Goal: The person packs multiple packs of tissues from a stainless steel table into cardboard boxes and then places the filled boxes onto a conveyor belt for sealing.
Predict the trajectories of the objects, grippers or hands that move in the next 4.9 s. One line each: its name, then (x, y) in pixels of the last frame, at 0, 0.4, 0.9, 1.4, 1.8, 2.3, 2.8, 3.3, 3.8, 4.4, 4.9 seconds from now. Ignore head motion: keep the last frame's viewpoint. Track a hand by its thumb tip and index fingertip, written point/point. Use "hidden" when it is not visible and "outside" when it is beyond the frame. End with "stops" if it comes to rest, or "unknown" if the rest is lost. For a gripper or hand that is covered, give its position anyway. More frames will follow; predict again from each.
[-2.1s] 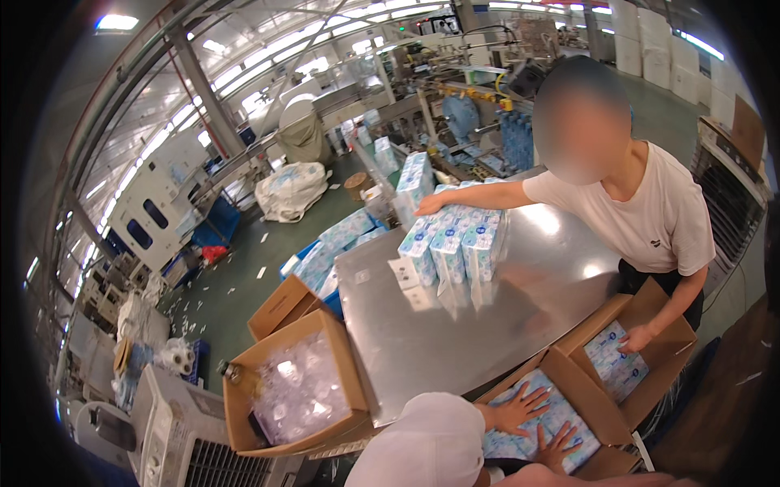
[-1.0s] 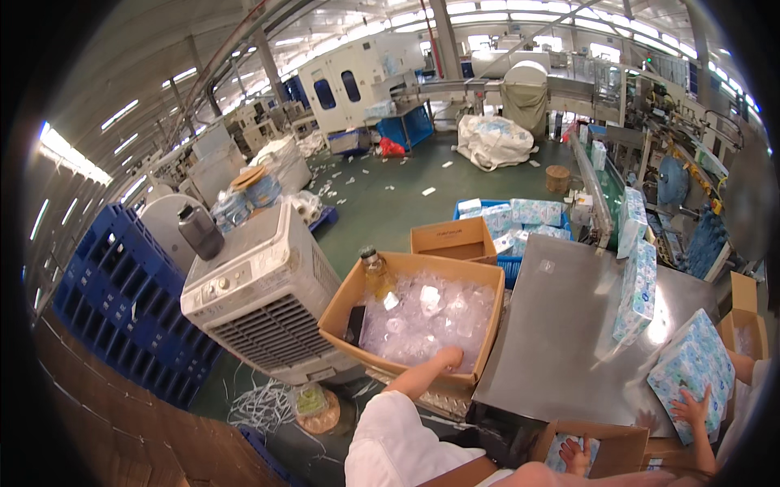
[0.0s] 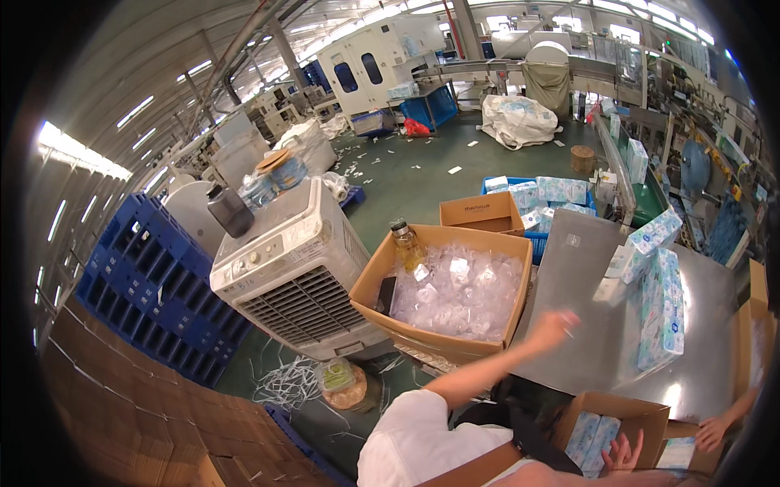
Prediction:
brown cardboard box: (612, 433) (612, 433) (612, 433) (612, 433) (612, 433) (612, 433) (612, 433) (612, 433) (612, 433) (612, 433) (588, 467)
bunch of blue floral tissue packs: (661, 304) (661, 304) (661, 304) (663, 314) (666, 307) (594, 341) (678, 269) (629, 472) (597, 478) (606, 479) (606, 479)
left hand: (566, 323)/(572, 325) (610, 458)/(610, 460) (650, 293)/(659, 265) (664, 298)/(668, 265) (658, 287)/(653, 245) (562, 320)/(560, 319) (585, 308)/(606, 279) (538, 446)/(552, 444) (564, 421)/(622, 431) (605, 413)/(635, 397) (647, 431)/(655, 425)
right hand: (625, 444)/(640, 435) outside/(606, 482) (659, 353)/(684, 315) (679, 341)/(699, 323) (678, 336)/(699, 314) (626, 367)/(617, 379) (664, 377)/(688, 347) outside/(661, 483) outside outside (561, 486)/outside

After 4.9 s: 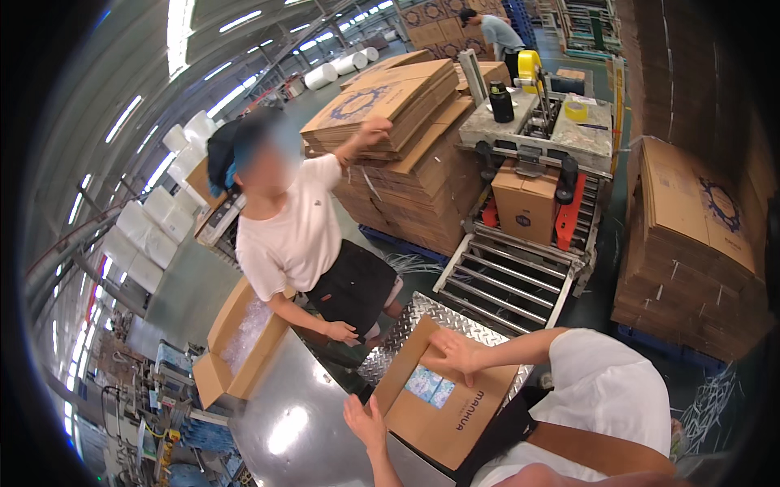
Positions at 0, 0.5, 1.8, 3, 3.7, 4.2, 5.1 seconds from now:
brown cardboard box: (445, 396) (465, 365) (520, 200) hidden hidden hidden hidden
brown cardboard box: (697, 205) (697, 205) (694, 192) (483, 348) (477, 380) (463, 399) (463, 380)
left hand: (379, 399)/(369, 399) (433, 409)/(414, 414) (530, 298)/(521, 303) (401, 430)/(392, 430) (399, 427)/(411, 464) (522, 396)/(522, 418) (401, 430)/(405, 432)
right hand: (468, 374)/(428, 357) (469, 357)/(459, 333) (669, 248)/(659, 221) (431, 408)/(426, 386) (486, 269)/(481, 245) (476, 343)/(446, 332) (460, 317)/(438, 313)

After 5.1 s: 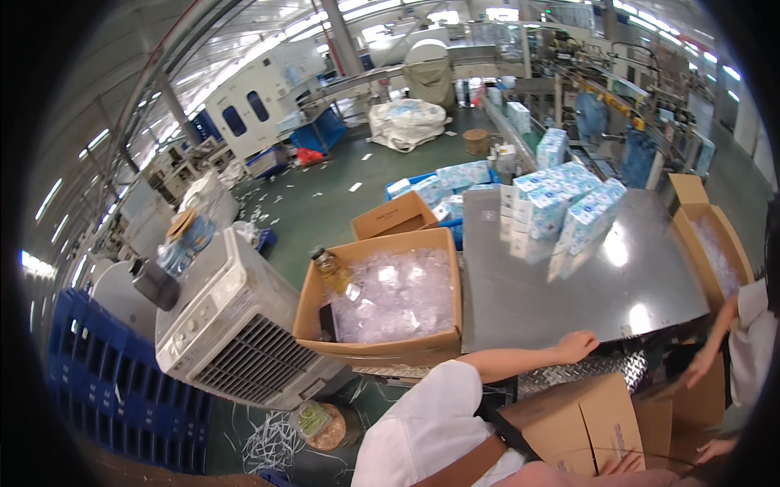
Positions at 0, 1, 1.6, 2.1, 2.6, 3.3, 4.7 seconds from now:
brown cardboard box: (579, 426) (588, 386) (573, 412) (568, 431) (603, 425) stops
bunch of blue floral tissue packs: hidden hidden hidden hidden (537, 182) (539, 205) (545, 311)
left hand: (593, 349)/(587, 349) (539, 413)/(547, 412) (525, 419)/(538, 415) (494, 169)/(488, 165) (513, 162)/(510, 163) (539, 184)/(528, 171) (513, 314)/(488, 293)
right hand: (610, 465)/(631, 452) (587, 448)/(618, 440) outside outside (624, 470)/(638, 465) (619, 463)/(634, 455) (579, 306)/(592, 307)

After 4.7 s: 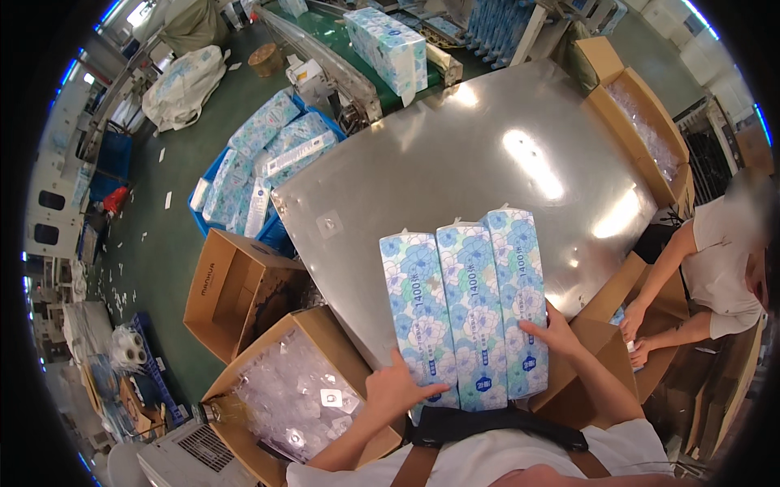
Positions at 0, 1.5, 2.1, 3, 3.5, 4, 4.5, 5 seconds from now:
bunch of blue floral tissue packs: (470, 314) (622, 354) (577, 403) (543, 376) (519, 364) (527, 363) (536, 370) (536, 370)
left hand: (444, 379)/(392, 347) (516, 415)/(536, 384) (523, 418)/(584, 378) (535, 415)/(578, 378) (465, 361)/(506, 321) (533, 375)/(540, 351) (310, 325)/(294, 315) (297, 355)/(290, 350)
right hand: (522, 318)/(531, 289) (657, 435)/(691, 385) (573, 433)/(605, 390) (565, 384)/(561, 381) (512, 402)/(538, 360) (497, 376)/(518, 351) (489, 373)/(488, 359) (512, 386)/(516, 365)

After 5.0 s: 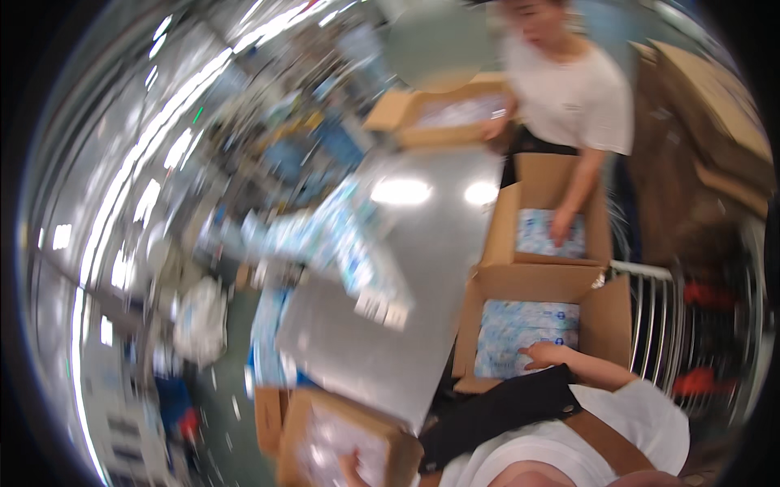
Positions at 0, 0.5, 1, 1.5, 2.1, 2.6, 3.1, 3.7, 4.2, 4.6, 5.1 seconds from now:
bunch of blue floral tissue packs: hidden hidden hidden (359, 276) (359, 276) (359, 276) (359, 276) (403, 297) (337, 330) (315, 333) (285, 316)
small clear plastic hook: hidden (416, 350) (547, 297) (542, 320) hidden hidden hidden hidden hidden hidden hidden
left hand: (355, 444)/(351, 445) (405, 354)/(414, 367) (464, 350)/(460, 358) (344, 429)/(349, 437) (352, 397)/(332, 404) (356, 397)/(338, 401) (354, 399)/(338, 404) (436, 294)/(393, 281) (363, 348)/(333, 343) (400, 343)/(360, 333) (380, 339)/(337, 341)
right hand: (528, 368)/(521, 350) (507, 346)/(493, 315) (546, 311)/(548, 276) (541, 326)/(539, 307) (527, 382)/(509, 319) outside (606, 486)/outside (703, 442)/outside (563, 371)/(560, 364) (370, 276)/(366, 255) (382, 318)/(356, 286)

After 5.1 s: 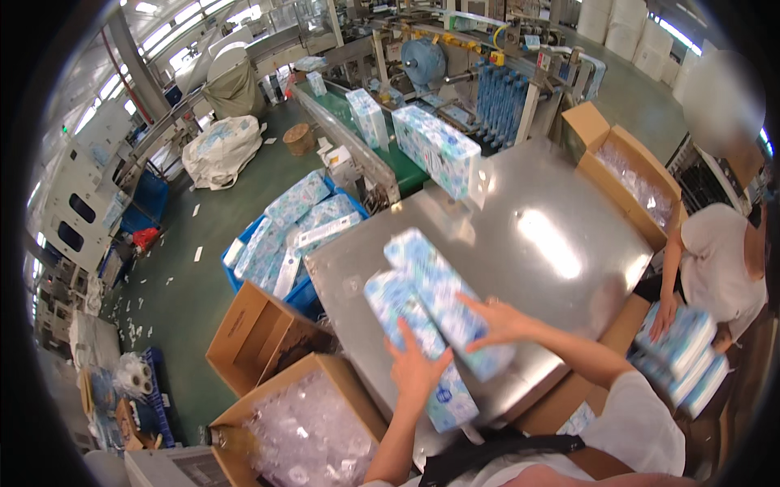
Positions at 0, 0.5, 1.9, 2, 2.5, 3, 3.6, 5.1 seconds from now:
brown cardboard box: (567, 408) (567, 408) (567, 408) (567, 408) (567, 408) (567, 408) (567, 408) (553, 424)
bunch of blue floral tissue packs: (436, 326) (442, 291) (623, 484) (603, 482) (594, 449) (574, 436) (557, 425) hidden
single blue floral tissue pack: hidden hidden (579, 313) (579, 313) (579, 313) (579, 313) (579, 313) (557, 344)
left hand: (448, 354)/(398, 322) (420, 361)/(400, 347) (524, 471)/(527, 440) (536, 478)/(538, 452) (560, 424)/(577, 386) (544, 434)/(569, 396) (516, 434)/(552, 405) (516, 312)/(489, 269)
right hand: (467, 334)/(462, 276) (500, 283)/(511, 233) (646, 439)/(651, 392) (614, 417)/(614, 390) (565, 471)/(597, 425) unknown

